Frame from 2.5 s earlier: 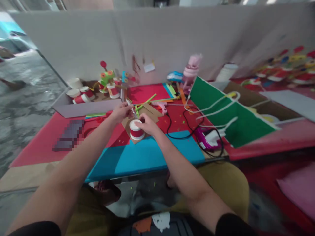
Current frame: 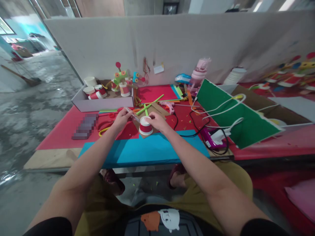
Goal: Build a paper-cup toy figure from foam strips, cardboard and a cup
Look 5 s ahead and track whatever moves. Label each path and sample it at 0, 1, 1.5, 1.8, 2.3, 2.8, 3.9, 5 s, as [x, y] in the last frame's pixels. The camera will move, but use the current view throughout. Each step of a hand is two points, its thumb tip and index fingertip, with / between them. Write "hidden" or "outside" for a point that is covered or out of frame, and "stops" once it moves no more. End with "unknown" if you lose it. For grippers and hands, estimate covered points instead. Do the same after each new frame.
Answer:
white pen: [132, 115] [130, 128] [128, 127] [128, 114] [144, 107] [152, 105] [134, 114] [128, 118]
left hand: [134, 111]/[133, 113] [132, 127]/[134, 128] [130, 126]/[131, 127] [129, 112]/[128, 114] [148, 108]/[146, 107] [153, 108]/[154, 109] [136, 110]/[134, 111] [129, 114]/[128, 116]

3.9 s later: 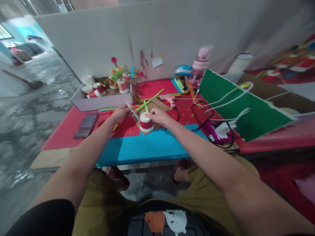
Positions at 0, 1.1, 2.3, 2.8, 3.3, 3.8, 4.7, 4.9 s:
red and white paper cup: [146, 123] [146, 123] [146, 123] [146, 123] [146, 123] [146, 123] [147, 122] [139, 105]
white pen: [132, 111] [127, 115] [145, 135] [151, 135] [155, 135] [133, 92] [189, 101] [176, 100]
left hand: [134, 106]/[132, 108] [128, 111]/[127, 113] [144, 138]/[148, 134] [158, 140]/[158, 139] [163, 143]/[163, 140] [133, 99]/[133, 94] [148, 125]/[154, 111] [137, 102]/[137, 95]
right hand: [145, 115]/[151, 117] [142, 116]/[150, 119] [144, 115]/[150, 118] [144, 115]/[150, 117] [144, 115]/[150, 118] [140, 108]/[141, 97] [186, 103]/[188, 101] [172, 101]/[173, 99]

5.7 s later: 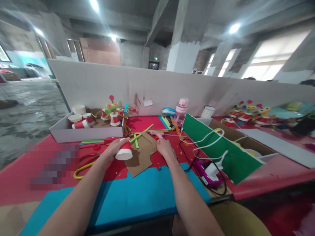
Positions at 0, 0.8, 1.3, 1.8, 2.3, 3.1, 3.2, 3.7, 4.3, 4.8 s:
red and white paper cup: [124, 150] [128, 151] [131, 152] [144, 136] stops
brown cardboard sheet: [140, 158] [143, 152] [163, 126] [145, 131] [146, 113] [156, 114] [152, 115] [157, 116] [163, 106] [153, 114]
yellow-handled scissors: [87, 168] [87, 168] [87, 168] [87, 168] [87, 168] [87, 168] [87, 168] [110, 145] [137, 138] [136, 142]
right hand: [159, 141]/[157, 144] [153, 141]/[153, 137] [172, 128]/[164, 126] [153, 131]/[153, 128] [154, 130]/[155, 127] [159, 129]/[157, 128] [156, 129]/[155, 128] [155, 131]/[156, 129] [158, 125]/[160, 123] [149, 130]/[150, 125]

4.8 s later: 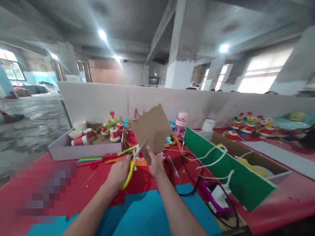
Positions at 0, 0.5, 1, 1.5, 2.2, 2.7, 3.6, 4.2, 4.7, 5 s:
brown cardboard sheet: [152, 131] [152, 129] [151, 129] [151, 130] [151, 131] [150, 131] [146, 133] [144, 136] stops
left hand: [132, 165]/[131, 162] [129, 166]/[131, 161] [131, 167]/[134, 155] [133, 165]/[134, 154] [133, 167]/[134, 162] [133, 168]/[134, 164] [129, 165]/[130, 161] [135, 166]/[132, 163] [133, 167]/[133, 163] [128, 168]/[131, 159]
right hand: [148, 148]/[150, 141] [146, 148]/[147, 143] [146, 149]/[146, 142] [146, 148]/[145, 145] [147, 148]/[147, 148] [147, 148]/[147, 145] [147, 149]/[149, 145] [147, 152]/[147, 146] [150, 154]/[151, 146] [149, 154]/[149, 147]

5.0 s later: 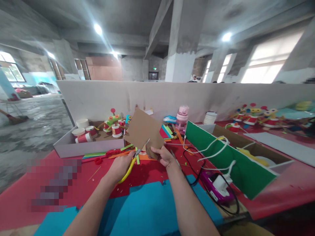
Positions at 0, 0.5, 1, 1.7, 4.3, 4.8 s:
brown cardboard sheet: [145, 131] [144, 131] [139, 138] [140, 137] [126, 149] [116, 155]
yellow-handled scissors: [134, 159] [134, 159] [134, 161] [134, 161] [123, 174] [126, 166]
left hand: [131, 162]/[134, 154] [131, 160]/[133, 155] [136, 162]/[134, 162] [139, 162]/[136, 165] [131, 159]/[133, 158] unknown
right hand: [151, 148]/[151, 141] [150, 147]/[150, 140] [151, 148]/[150, 142] [152, 147]/[150, 142] [144, 155]/[140, 149] [146, 151]/[144, 145]

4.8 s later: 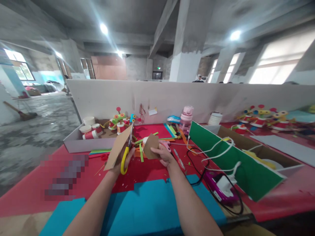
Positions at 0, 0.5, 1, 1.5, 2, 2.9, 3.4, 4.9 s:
brown cardboard sheet: [122, 152] [111, 158] [107, 170] stops
yellow-handled scissors: [131, 163] [135, 154] [128, 151] [138, 155] [141, 157] stops
small cardboard cutout: [152, 147] [155, 137] [156, 142] [157, 142] [157, 144] [155, 144] [155, 143] [154, 141]
right hand: [150, 149]/[148, 143] [156, 142]/[158, 138] [155, 143]/[156, 139] [155, 142]/[156, 137] [153, 142]/[154, 138] stops

